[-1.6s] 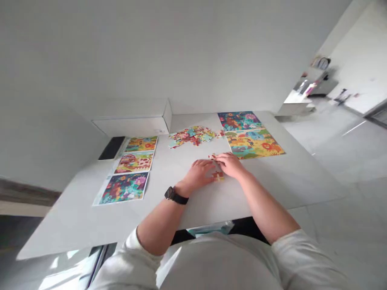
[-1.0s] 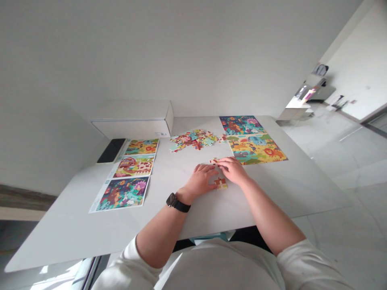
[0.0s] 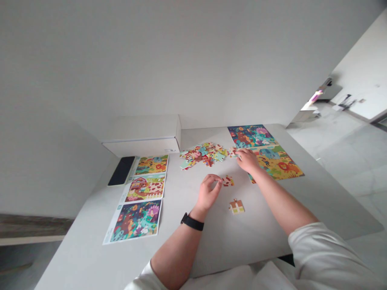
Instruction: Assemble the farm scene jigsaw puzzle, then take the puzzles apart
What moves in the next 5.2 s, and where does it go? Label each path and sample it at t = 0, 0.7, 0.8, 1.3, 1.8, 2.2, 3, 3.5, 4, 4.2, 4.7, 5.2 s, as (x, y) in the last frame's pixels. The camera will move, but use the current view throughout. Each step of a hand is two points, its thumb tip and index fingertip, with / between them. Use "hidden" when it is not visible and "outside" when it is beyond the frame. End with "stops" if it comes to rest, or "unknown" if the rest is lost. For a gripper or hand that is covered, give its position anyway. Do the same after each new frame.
cream puzzle piece with red-brown spots: (228, 181) (228, 181) (228, 181) (228, 181) (228, 181) (228, 181) (232, 190) (232, 190) (233, 193) (234, 193) stops
cream and red patterned puzzle piece: (232, 153) (220, 148) (220, 148) (229, 154) (232, 181) (232, 181) (234, 184) (230, 182) (231, 181) (230, 181) (230, 181) (232, 184)
left hand: (223, 180)/(222, 182) (220, 178)/(221, 182) (220, 179)/(221, 182) (220, 179)/(221, 177) (228, 184)/(225, 181) (224, 185)/(221, 177) (228, 193)/(228, 184) (232, 199)/(234, 190) (230, 205)/(234, 200) stops
right hand: (238, 157)/(233, 154) (219, 150)/(222, 147) (219, 151)/(221, 147) (229, 155)/(232, 153) (233, 178)/(230, 172) (234, 179)/(231, 173) (234, 192)/(230, 185) (235, 192)/(229, 185) (236, 185)/(230, 180) (236, 180)/(232, 174) (231, 182)/(233, 178) (232, 182)/(234, 180)

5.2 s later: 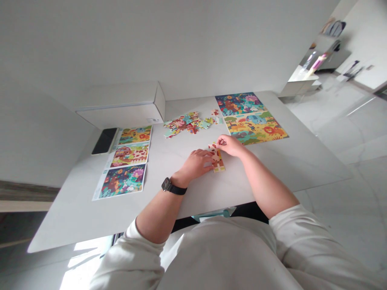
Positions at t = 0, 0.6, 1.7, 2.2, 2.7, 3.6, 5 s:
left hand: (213, 167)/(215, 164) (212, 167)/(216, 160) (214, 167)/(217, 159) (187, 133)/(190, 137) (172, 131)/(174, 132) (178, 131)/(182, 129) (177, 145)/(177, 136)
right hand: (215, 147)/(217, 146) (217, 148)/(216, 146) (219, 149)/(218, 149) (221, 139)/(218, 139) (214, 129)/(211, 128) (199, 134)/(194, 130) (196, 137)/(191, 139)

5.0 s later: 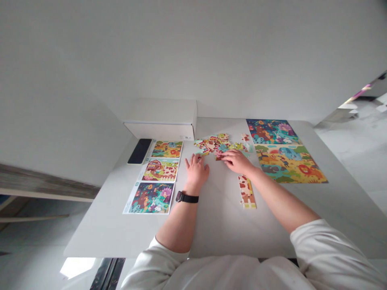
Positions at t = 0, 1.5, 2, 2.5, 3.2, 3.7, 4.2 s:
dark red puzzle piece: (219, 157) (209, 160) stops
left hand: (206, 166)/(207, 156) (205, 164)/(206, 157) (198, 162)/(191, 149) (200, 163)/(194, 151) (209, 165)/(211, 159) (211, 167)/(213, 163) (210, 162)/(211, 155)
right hand: (225, 161)/(220, 162) (227, 160)/(221, 159) (236, 158)/(231, 155) (229, 158)/(225, 154) (229, 154)/(224, 153) (214, 144)/(211, 138) (226, 153)/(224, 149)

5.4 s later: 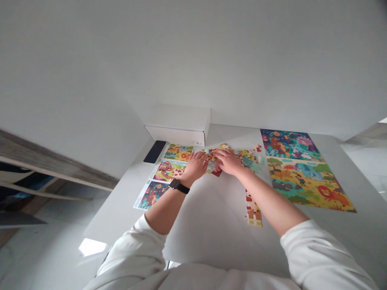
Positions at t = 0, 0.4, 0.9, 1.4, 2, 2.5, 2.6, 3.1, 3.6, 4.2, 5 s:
left hand: (207, 162)/(210, 156) (201, 167)/(203, 166) (207, 171)/(213, 162) (208, 165)/(207, 157) (214, 164)/(212, 152) (220, 163)/(219, 156) (217, 163)/(214, 155) (225, 164)/(227, 155) (218, 167)/(222, 159) (240, 174)/(243, 166) (240, 176)/(242, 167)
right hand: (217, 161)/(212, 155) (211, 163)/(207, 156) (218, 163)/(214, 158) (224, 165)/(222, 162) (233, 168)/(230, 163) (234, 165)/(230, 159) (236, 164)/(232, 158) (231, 158)/(228, 153) (241, 159)/(239, 152) (254, 172)/(251, 164) (255, 172)/(254, 165)

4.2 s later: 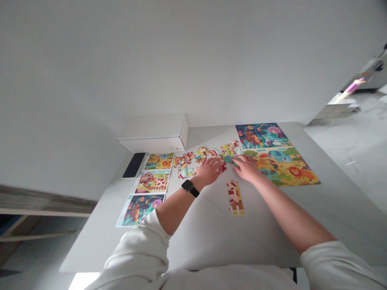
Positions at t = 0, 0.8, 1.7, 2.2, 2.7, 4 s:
pale mint puzzle piece: hidden hidden hidden hidden (238, 162) (225, 168)
left hand: (221, 171)/(223, 163) (222, 173)/(223, 164) (214, 164)/(216, 159) (210, 164)/(210, 161) (194, 163)/(189, 161) (197, 169)/(199, 164)
right hand: (234, 166)/(232, 159) (236, 166)/(234, 160) (229, 160)/(228, 154) (213, 160)/(211, 158) (247, 160)/(243, 159) (231, 168)/(227, 164)

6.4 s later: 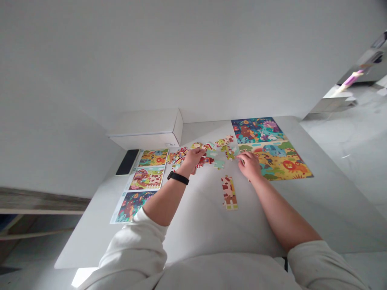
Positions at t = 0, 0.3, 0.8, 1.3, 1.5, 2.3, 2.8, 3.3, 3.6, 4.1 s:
yellow-green puzzle piece: (230, 155) (230, 155) (230, 155) (229, 155) (231, 154) (225, 172) stops
left hand: (208, 149)/(206, 154) (207, 153)/(203, 154) (215, 161)/(208, 158) (198, 162)/(199, 156) (200, 165)/(201, 161) (221, 171)/(219, 172) (220, 173)/(221, 173) (220, 179)/(223, 175) (222, 182)/(227, 179) (223, 184)/(227, 183)
right hand: (240, 160)/(235, 158) (240, 160)/(236, 157) (231, 160)/(234, 157) (231, 158)/(223, 152) (232, 157)/(227, 152) (228, 171)/(229, 166) (230, 171)/(230, 167) (231, 170)/(228, 166) (230, 170)/(227, 166) (235, 174)/(228, 174)

